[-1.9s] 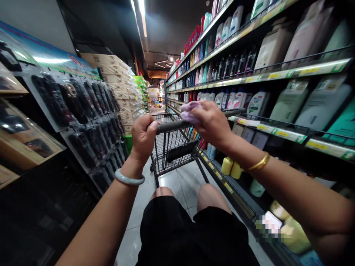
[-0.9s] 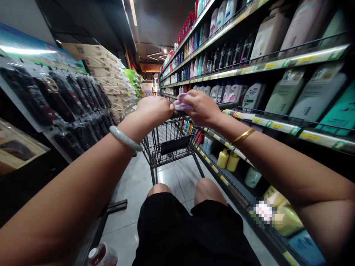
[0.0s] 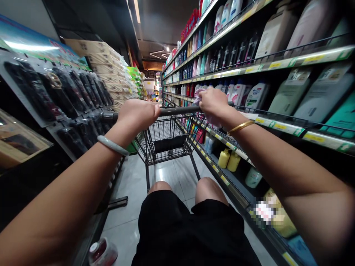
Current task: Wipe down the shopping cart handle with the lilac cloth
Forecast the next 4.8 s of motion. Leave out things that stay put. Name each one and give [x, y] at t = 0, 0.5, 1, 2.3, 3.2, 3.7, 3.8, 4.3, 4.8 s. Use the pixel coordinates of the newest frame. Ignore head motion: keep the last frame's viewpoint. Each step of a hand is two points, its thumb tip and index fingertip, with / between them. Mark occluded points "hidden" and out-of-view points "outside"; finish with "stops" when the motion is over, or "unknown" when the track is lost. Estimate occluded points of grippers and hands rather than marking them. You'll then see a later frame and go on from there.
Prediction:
lilac cloth: [199, 96] [191, 98] [181, 100] [188, 88] [204, 95] [202, 98] [193, 101] [209, 103] [214, 106]
left hand: [158, 106]/[150, 116] [151, 107]/[141, 118] [141, 106]/[125, 117] [169, 104]/[160, 112] [171, 103]/[162, 111] [171, 103]/[162, 113] stops
right hand: [197, 102]/[195, 101] [189, 103]/[189, 100] [186, 105]/[183, 100] [187, 85]/[184, 82] [198, 101]/[200, 94] [200, 101]/[202, 94] [195, 106]/[194, 96] [205, 108]/[204, 102] [204, 113]/[205, 105]

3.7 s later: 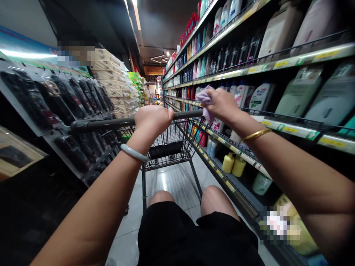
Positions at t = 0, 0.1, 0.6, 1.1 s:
lilac cloth: [204, 100] [195, 104] [213, 106] [219, 109]
right hand: [202, 103]/[204, 96] [198, 109]/[195, 99] [208, 112]/[207, 105] [207, 117]/[208, 108]

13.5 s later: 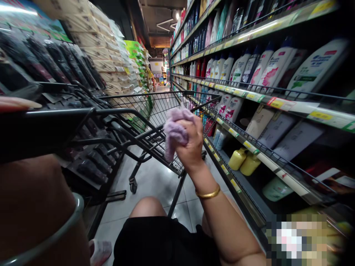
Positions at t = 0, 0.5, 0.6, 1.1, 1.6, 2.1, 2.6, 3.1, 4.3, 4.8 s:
lilac cloth: [176, 129] [179, 128] [160, 133] [170, 135] [177, 136] [174, 141] [171, 152] [175, 148] [172, 161] [178, 157]
black wire shopping cart: hidden hidden hidden [165, 123] [170, 125] [167, 124] [168, 124] [169, 125] [167, 128] [170, 128]
right hand: [172, 136]/[171, 128] [172, 135]/[171, 127] [165, 138]/[162, 130] [167, 137]/[166, 128] [174, 135]/[174, 130] [169, 143]/[169, 138] [171, 152]/[171, 144] [176, 149]/[172, 144] [173, 162]/[174, 155] [178, 153]/[180, 151]

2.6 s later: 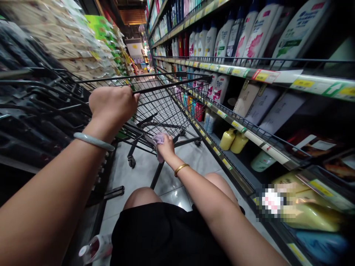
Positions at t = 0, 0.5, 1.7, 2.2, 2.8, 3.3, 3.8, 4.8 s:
lilac cloth: [159, 143] [162, 138] [161, 151] [167, 147] hidden hidden hidden [142, 114]
black wire shopping cart: [145, 112] [147, 114] [145, 117] [148, 117] [149, 117] [150, 119] [142, 125] [134, 127]
left hand: [140, 95]/[126, 100] [127, 99]/[113, 102] [111, 102]/[96, 111] [106, 103]/[91, 116] [156, 93]/[145, 98] [148, 92]/[142, 103] [144, 95]/[139, 107] [125, 104]/[129, 120]
right hand: [158, 142]/[157, 135] [164, 139]/[159, 134] [162, 153]/[162, 145] [166, 143]/[168, 140] unknown

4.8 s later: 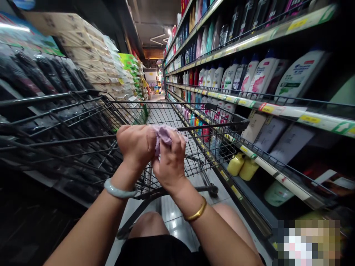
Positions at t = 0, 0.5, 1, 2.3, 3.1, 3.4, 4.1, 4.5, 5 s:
lilac cloth: [163, 137] [161, 141] [169, 139] [197, 132] [197, 142] [186, 161] [183, 160] [189, 153] [190, 152]
black wire shopping cart: [155, 148] [156, 149] [158, 149] [172, 141] [166, 142] [165, 143] [165, 142] [165, 138] [165, 138]
left hand: [153, 128]/[151, 141] [150, 132]/[151, 139] [151, 130]/[146, 145] [185, 130]/[182, 132] [187, 133]/[184, 130] [187, 132]/[184, 131] [186, 128]/[183, 128] [185, 123]/[181, 130] [179, 120]/[173, 130]
right hand: [161, 149]/[158, 132] [169, 145]/[160, 140] [175, 143]/[169, 138] [200, 138]/[197, 134] [195, 150]/[188, 146] [182, 164]/[180, 160] [182, 167]/[180, 163] [190, 160]/[185, 156] [190, 158]/[186, 155]

